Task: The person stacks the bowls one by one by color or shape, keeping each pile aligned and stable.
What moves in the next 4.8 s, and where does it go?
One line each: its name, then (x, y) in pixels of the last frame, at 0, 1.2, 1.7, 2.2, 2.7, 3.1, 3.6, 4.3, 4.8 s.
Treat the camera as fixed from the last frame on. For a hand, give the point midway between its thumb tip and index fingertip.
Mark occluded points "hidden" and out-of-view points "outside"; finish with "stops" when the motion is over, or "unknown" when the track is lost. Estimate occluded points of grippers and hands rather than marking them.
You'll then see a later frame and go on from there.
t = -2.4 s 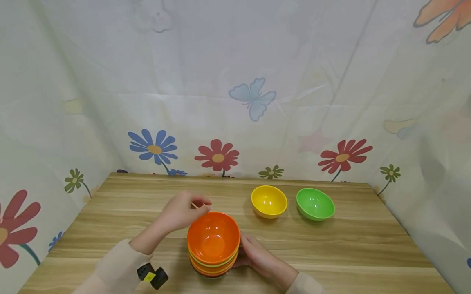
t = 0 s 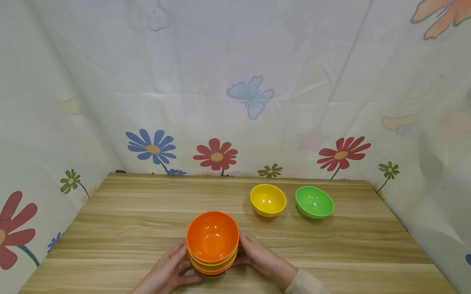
right hand: (232, 228) (232, 228) (234, 227) (236, 224) (239, 220) (241, 220) (251, 212) (270, 191) (275, 185)

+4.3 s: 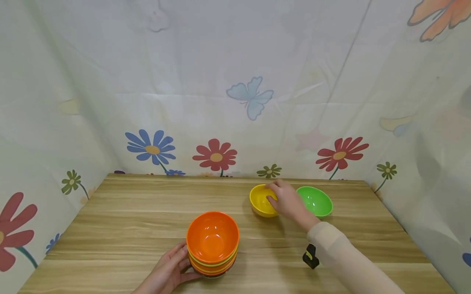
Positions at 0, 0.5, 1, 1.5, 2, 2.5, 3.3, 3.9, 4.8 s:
right hand: (269, 191) (274, 185) (277, 186) (280, 188) (281, 190) (283, 190) (283, 190) (282, 191) (277, 188)

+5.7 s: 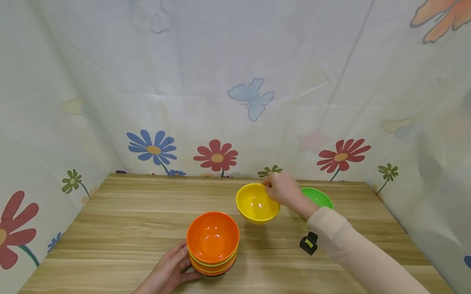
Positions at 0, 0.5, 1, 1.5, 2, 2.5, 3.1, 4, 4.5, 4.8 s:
yellow plastic bowl: (258, 203) (253, 200) (245, 199) (231, 204) (220, 217) (214, 229) (213, 232) stops
right hand: (266, 185) (260, 181) (252, 178) (240, 182) (230, 192) (224, 202) (223, 206) stops

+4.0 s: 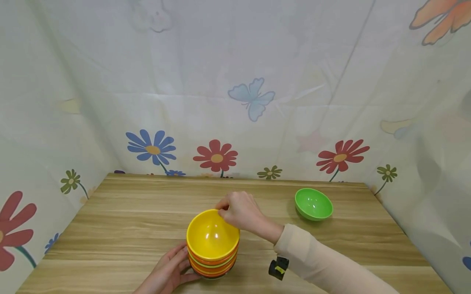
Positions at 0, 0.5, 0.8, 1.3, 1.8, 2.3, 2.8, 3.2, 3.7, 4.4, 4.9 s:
right hand: (221, 208) (220, 207) (220, 208) (220, 208) (220, 208) (221, 208) (222, 206) (227, 204) (239, 207) (266, 200) (285, 190)

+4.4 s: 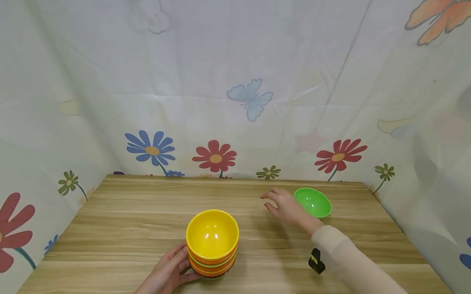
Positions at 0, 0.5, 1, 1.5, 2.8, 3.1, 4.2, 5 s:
green plastic bowl: (313, 203) (313, 203) (313, 203) (313, 203) (311, 204) (311, 204) (309, 206) (299, 208)
right hand: (265, 200) (283, 190) (300, 187) (314, 188) (327, 196) (327, 197) (325, 197) (313, 196)

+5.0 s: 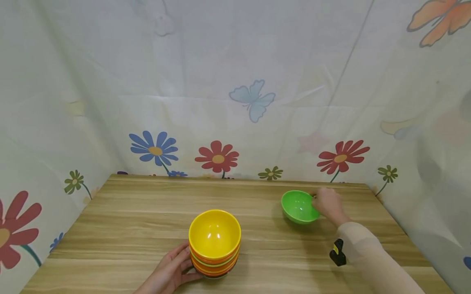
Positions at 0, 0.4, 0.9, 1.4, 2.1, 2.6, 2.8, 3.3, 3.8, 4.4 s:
green plastic bowl: (301, 207) (294, 206) (281, 208) (270, 209) (259, 201) (251, 198) (246, 197) (233, 201) (222, 215) (216, 228)
right hand: (315, 197) (307, 194) (292, 193) (280, 191) (269, 182) (261, 179) (255, 177) (243, 179) (232, 191) (227, 201)

